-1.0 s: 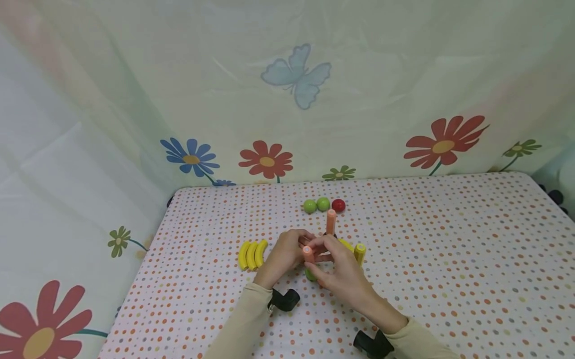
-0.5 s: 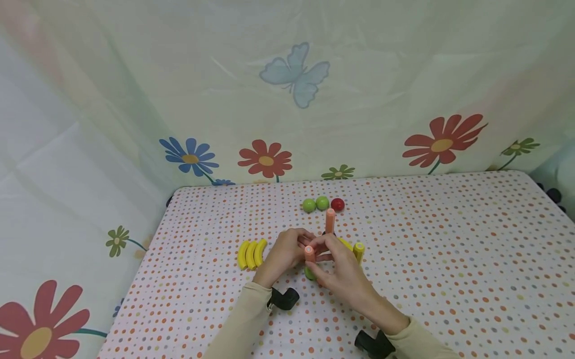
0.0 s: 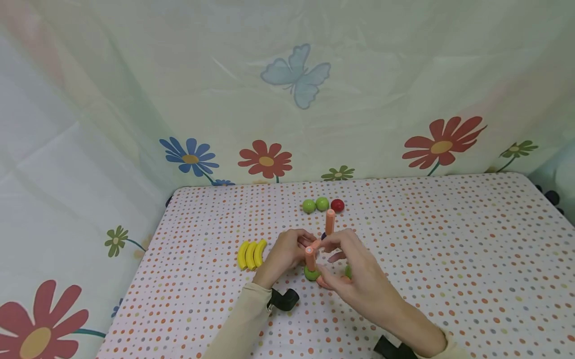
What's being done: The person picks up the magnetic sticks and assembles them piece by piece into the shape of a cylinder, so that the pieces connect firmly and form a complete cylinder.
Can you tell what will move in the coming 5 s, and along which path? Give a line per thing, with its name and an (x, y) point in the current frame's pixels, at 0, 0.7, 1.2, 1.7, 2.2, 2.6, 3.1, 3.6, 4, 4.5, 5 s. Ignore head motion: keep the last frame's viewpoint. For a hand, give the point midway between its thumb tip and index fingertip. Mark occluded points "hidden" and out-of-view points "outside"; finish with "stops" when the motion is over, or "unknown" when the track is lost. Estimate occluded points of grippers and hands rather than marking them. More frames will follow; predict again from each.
red magnetic ball: (337, 205) (337, 205) (337, 208) (349, 204) (337, 204) (333, 206) stops
green magnetic ball: (323, 203) (323, 203) (323, 203) (323, 203) (323, 203) (323, 203) (323, 203) (323, 203) (323, 203) (322, 207) (354, 224)
right hand: (333, 255) (353, 202) (345, 210) (358, 205) (345, 210) (342, 213) (341, 215) (338, 212) (341, 196) (336, 208) (362, 226)

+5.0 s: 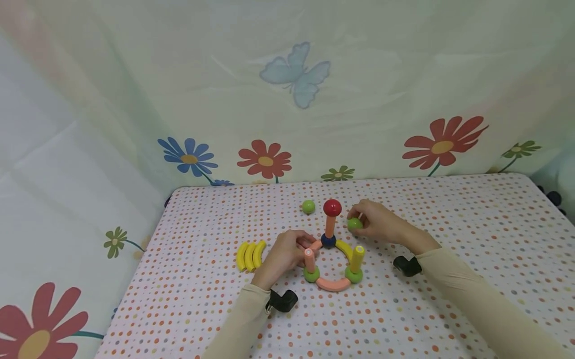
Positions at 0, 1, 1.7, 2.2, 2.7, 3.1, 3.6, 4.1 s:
green magnetic ball: (354, 225) (366, 240) (363, 244) stops
green magnetic ball: (308, 206) (308, 206) (308, 206) (308, 206) (308, 206) (309, 208) (305, 211) (296, 225)
left hand: (330, 250) (329, 250) (330, 249) (329, 249) (324, 234) (324, 207) (322, 211) (316, 231)
right hand: (363, 227) (375, 248) (370, 256) (372, 261) (359, 273) (360, 275) stops

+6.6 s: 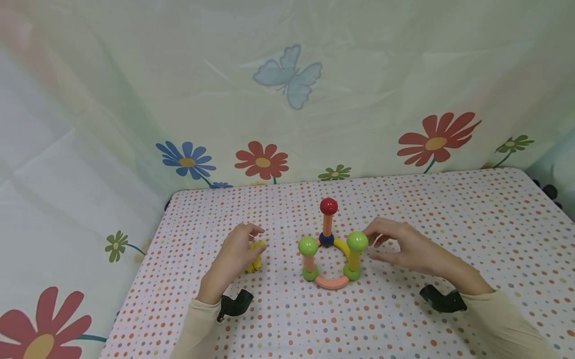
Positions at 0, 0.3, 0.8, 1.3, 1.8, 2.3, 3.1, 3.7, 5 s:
yellow curved magnetic stick: (258, 257) (260, 250) (267, 254) (285, 234) (308, 216) (307, 215) (306, 213) (306, 213) (309, 217)
left hand: (280, 241) (280, 248) (283, 257) (302, 234) (325, 215) (323, 212) (321, 212) (321, 211) (310, 218)
right hand: (376, 249) (371, 215) (342, 210) (338, 212) (339, 212) (345, 205) (318, 256) (317, 257) (362, 217)

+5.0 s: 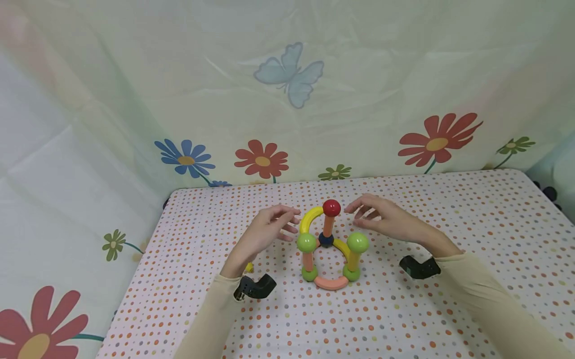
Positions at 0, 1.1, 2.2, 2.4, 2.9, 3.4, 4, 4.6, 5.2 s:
pink straight magnetic stick: (308, 260) (306, 255) (320, 226) stops
red magnetic ball: (332, 207) (337, 208) (356, 247) stops
green magnetic ball: (358, 242) (356, 246) (308, 251) stops
green magnetic ball: (306, 242) (304, 237) (323, 210) stops
yellow curved magnetic stick: (309, 217) (313, 213) (350, 219) stops
yellow curved magnetic stick: (250, 267) (250, 267) (250, 267) (250, 267) hidden hidden (258, 253) (267, 241) (290, 222)
left hand: (310, 218) (325, 263) (331, 237) (331, 237) (296, 231) (273, 243) (273, 252) (284, 230) (310, 219)
right hand: (363, 218) (344, 242) (361, 272) (360, 272) (368, 213) (336, 215) stops

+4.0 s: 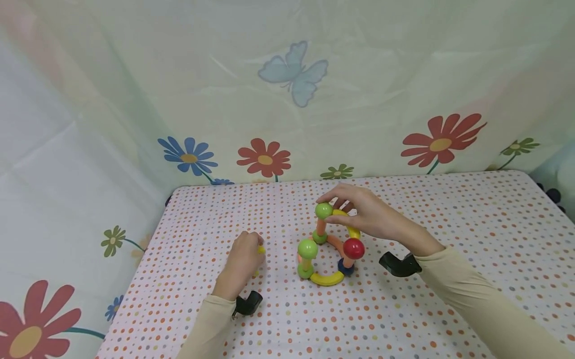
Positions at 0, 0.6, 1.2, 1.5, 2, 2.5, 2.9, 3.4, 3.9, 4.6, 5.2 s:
yellow curved magnetic stick: (260, 250) (269, 239) (292, 220) (302, 217) stops
left hand: (274, 251) (285, 229) (312, 218) (322, 217) (318, 213) (317, 214) (317, 214) (317, 212) (318, 213) (309, 247) (329, 258)
right hand: (336, 214) (335, 214) (335, 215) (335, 215) (336, 211) (318, 258) (314, 258) (311, 254) (310, 253) (362, 219) (337, 224)

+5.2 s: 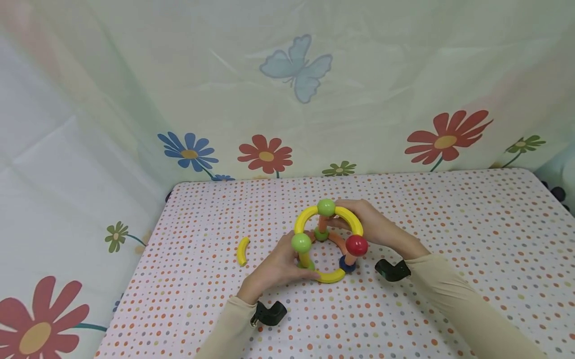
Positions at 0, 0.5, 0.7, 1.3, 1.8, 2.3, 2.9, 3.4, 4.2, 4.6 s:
pink straight magnetic stick: (323, 223) (323, 223) (323, 223) (322, 222) (338, 224) (343, 238) (350, 258) stops
red magnetic ball: (357, 245) (357, 245) (357, 245) (355, 242) (346, 253) (315, 253) (301, 245) stops
green magnetic ball: (301, 242) (301, 242) (301, 242) (300, 241) (300, 225) (313, 207) (323, 205) stops
green magnetic ball: (326, 207) (326, 207) (326, 207) (324, 205) (342, 207) (357, 226) (353, 242) stops
yellow curved magnetic stick: (351, 217) (351, 217) (351, 217) (350, 215) (358, 230) (345, 252) (329, 257) stops
yellow curved magnetic stick: (304, 216) (304, 216) (304, 216) (302, 214) (317, 206) (340, 206) (347, 214) stops
yellow curved magnetic stick: (242, 251) (242, 251) (242, 251) (242, 251) (242, 251) (242, 251) (242, 251) (242, 251) (264, 233) (296, 219)
left hand: (331, 256) (331, 256) (331, 255) (327, 253) (322, 248) (324, 234) (320, 233) (265, 231) (281, 228) (313, 214)
right hand: (339, 222) (337, 222) (336, 227) (333, 233) (349, 241) (363, 253) (373, 242) (345, 202) (332, 210) (332, 210)

